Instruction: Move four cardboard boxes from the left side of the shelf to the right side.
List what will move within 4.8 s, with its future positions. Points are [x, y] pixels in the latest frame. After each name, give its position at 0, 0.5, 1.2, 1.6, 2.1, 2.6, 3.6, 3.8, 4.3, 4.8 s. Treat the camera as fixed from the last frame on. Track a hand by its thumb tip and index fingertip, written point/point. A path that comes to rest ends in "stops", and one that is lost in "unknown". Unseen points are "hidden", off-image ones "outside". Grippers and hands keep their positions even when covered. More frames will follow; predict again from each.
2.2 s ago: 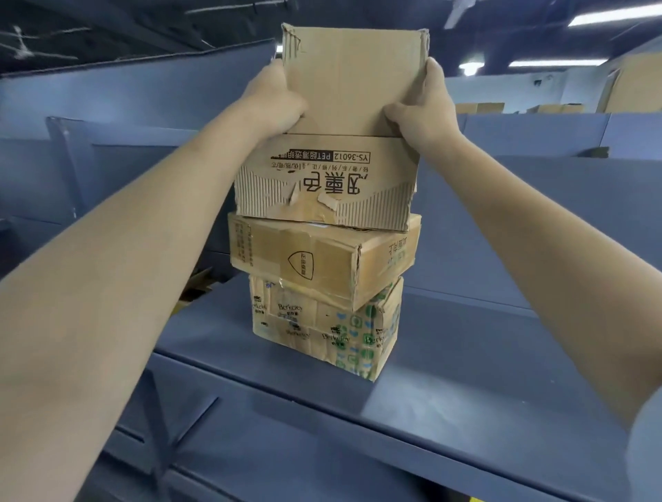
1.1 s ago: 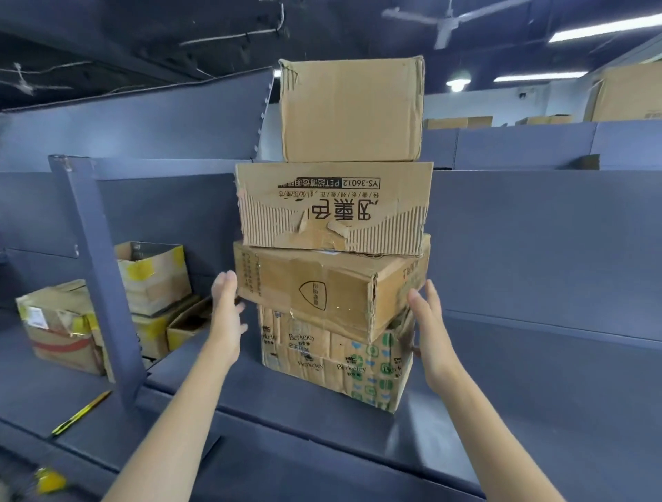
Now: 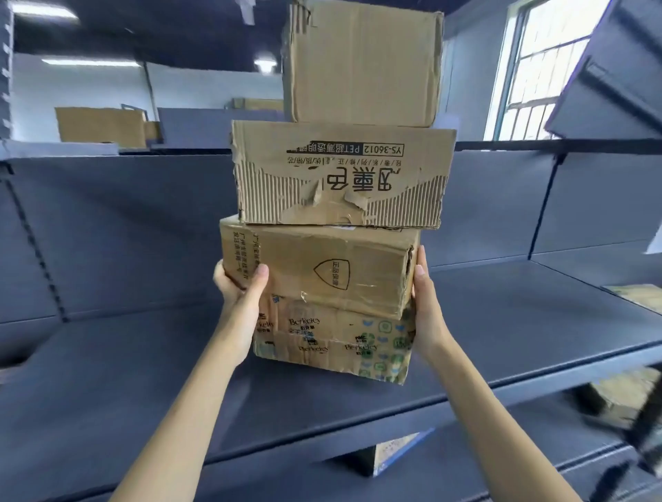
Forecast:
plain cardboard box with a torn corner: [364, 65] outside outside outside outside outside hidden hidden hidden hidden
YS-36012 cardboard box with exposed corrugation: [341, 175] [605, 170] outside outside outside outside outside stops
flat cardboard box with a shield logo: [321, 267] [534, 273] outside outside outside outside [610, 269] [590, 276] [588, 291] [602, 308]
Berkeley cardboard box with green and blue icons: [333, 340] [550, 355] outside outside outside outside [604, 321] [594, 382] stops
left hand: [267, 259]/[234, 249] [482, 263]/[440, 248] outside outside outside outside [629, 252]/[593, 250] [615, 265]/[585, 260] [659, 314]/[627, 305] outside
right hand: [411, 259]/[412, 238] outside outside outside outside outside outside outside outside outside

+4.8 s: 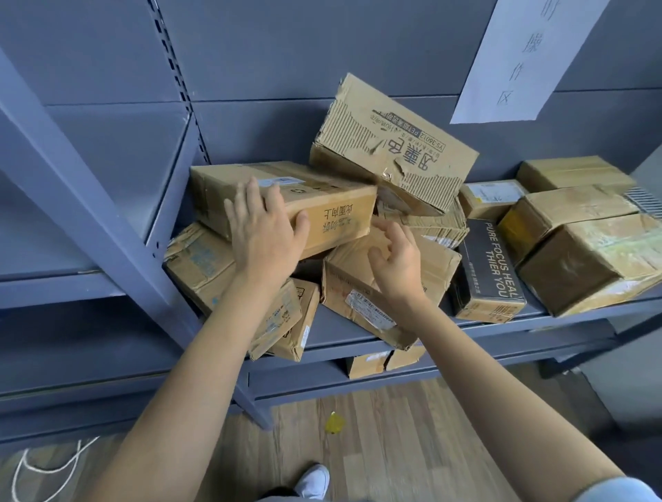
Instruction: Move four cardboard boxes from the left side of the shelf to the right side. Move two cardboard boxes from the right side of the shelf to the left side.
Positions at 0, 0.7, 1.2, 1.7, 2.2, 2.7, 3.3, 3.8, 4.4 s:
flat cardboard box with a shield logo: [288, 205] [300, 218] stops
clear-taped cardboard box with a label marked 69: [595, 264] [595, 264] [595, 264] [595, 264] [598, 260] [597, 260] [621, 285] [609, 289] [576, 287]
left hand: [301, 209]/[273, 186] [470, 285]/[482, 240] [596, 316]/[606, 265] [622, 293]/[594, 234] [603, 302]/[545, 258] [613, 292]/[556, 259] [618, 284]/[599, 264] [610, 288]/[582, 274] [612, 305]/[584, 293]
right hand: [376, 249]/[372, 222] [530, 300]/[533, 270] [645, 339]/[651, 311] outside [649, 278]/outside [643, 280]/[647, 245] [661, 267]/outside outside/[647, 258] [642, 276]/[619, 270]

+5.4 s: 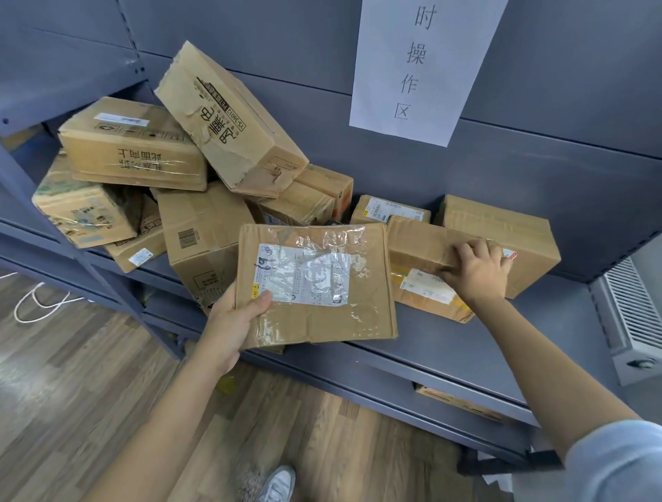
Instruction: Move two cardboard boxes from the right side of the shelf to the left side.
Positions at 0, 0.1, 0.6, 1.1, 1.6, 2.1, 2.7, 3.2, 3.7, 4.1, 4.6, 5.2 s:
clear-taped cardboard box with a label marked 69: [316, 284] [322, 281] [324, 273] [340, 274] [326, 284] [188, 334] outside outside outside outside outside outside
cardboard box with yellow tape and a split label: [434, 267] [436, 267] [441, 268] [476, 296] [476, 344] [362, 327] [85, 275] outside outside outside outside outside
left hand: [270, 291]/[264, 272] [278, 287]/[272, 268] [282, 275]/[277, 258] [295, 266]/[294, 248] [278, 279]/[279, 259] [100, 363]/[94, 332] outside outside outside outside outside outside
right hand: [440, 270]/[457, 246] [445, 276]/[463, 240] [450, 280]/[461, 229] [480, 306]/[517, 277] [483, 382]/[488, 369] [377, 377]/[373, 356] [63, 316]/[80, 308] outside outside outside outside outside

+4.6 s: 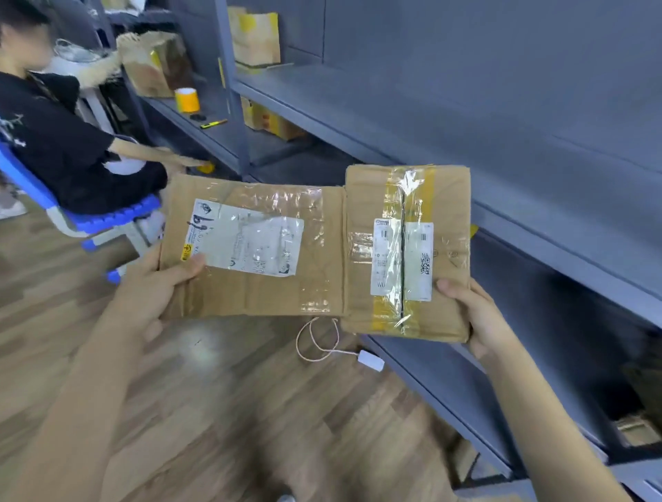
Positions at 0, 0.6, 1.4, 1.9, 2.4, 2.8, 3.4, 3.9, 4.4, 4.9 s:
clear-taped cardboard box with a label marked 69: [254, 248] [395, 85] [440, 62] [410, 53] [400, 88] [417, 56] [399, 57] [412, 61] [410, 58] [405, 58]
cardboard box with yellow tape and a split label: [407, 252] [559, 114] [535, 121] stops
left hand: [204, 255]/[204, 237] [352, 78]/[354, 65] [408, 54]/[411, 44] [369, 9]/[371, 7] [385, 48]/[385, 68] [386, 58]/[402, 38] [382, 53]/[378, 22] [390, 65]/[379, 49] [385, 63]/[382, 10] [417, 78]/[438, 57]
right hand: [434, 284]/[431, 268] [590, 140]/[569, 142] [520, 94]/[551, 83] [447, 74]/[458, 66] [433, 62]/[454, 54] [443, 60]/[444, 36] [425, 64]/[447, 28] [437, 71]/[471, 36] [434, 74]/[484, 36] [471, 92]/[502, 65]

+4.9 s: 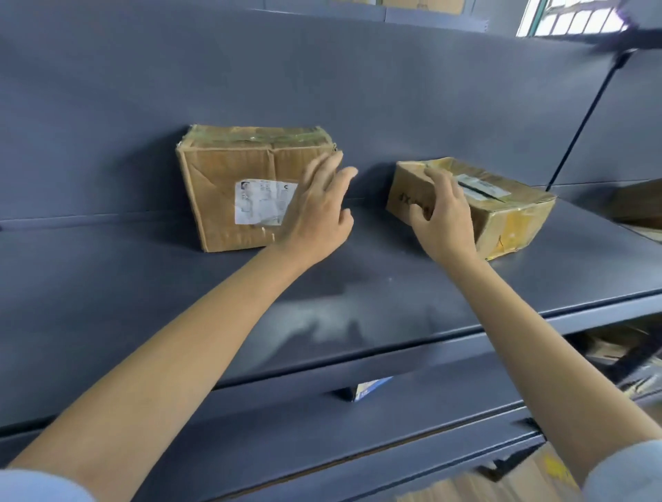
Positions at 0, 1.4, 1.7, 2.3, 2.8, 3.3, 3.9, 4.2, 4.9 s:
cardboard box with yellow tape and a split label: [472, 207] [464, 206] [435, 201] [394, 180] [393, 173] [398, 174] [398, 174] hidden hidden
left hand: [337, 214]/[346, 179] [414, 182]/[401, 140] [373, 208]/[398, 154] [346, 200]/[366, 144] [354, 171]/[366, 121] [443, 211]/[440, 179] outside outside outside
right hand: [417, 204]/[428, 167] [495, 238]/[531, 159] [468, 217]/[487, 151] [426, 194]/[440, 139] [417, 188]/[435, 128] [477, 206]/[498, 171] outside outside outside

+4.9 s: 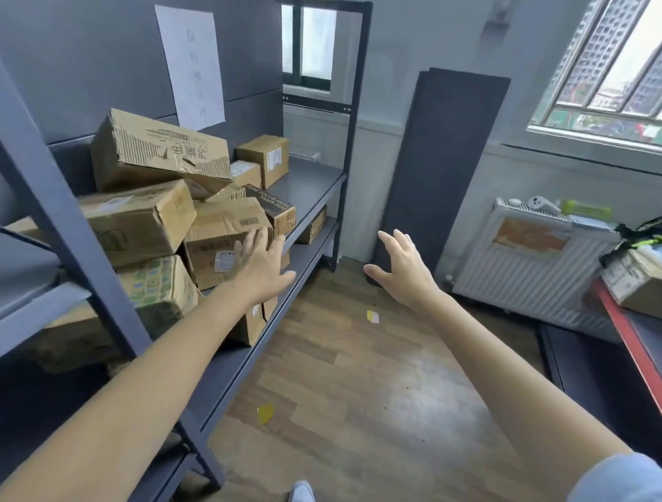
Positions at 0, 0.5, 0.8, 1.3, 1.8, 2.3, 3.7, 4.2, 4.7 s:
cardboard box with a barcode, red print and a white label: [225, 238] [225, 238] [225, 238] [225, 238] [230, 233] [245, 228] [313, 203] [331, 195] [329, 164]
left hand: [293, 268]/[279, 230] [255, 225]/[241, 202] [247, 227]/[230, 204] [251, 228]/[220, 214] [245, 235]/[201, 229] [264, 234]/[227, 229] [293, 201]/[277, 190] [317, 188]/[305, 193] [309, 165]/[310, 157]
right hand: [366, 263]/[382, 229] [306, 224]/[313, 201] [285, 221]/[292, 202] [272, 211]/[267, 196] [251, 211]/[244, 198] [287, 221]/[259, 195] [331, 173]/[320, 182] unknown

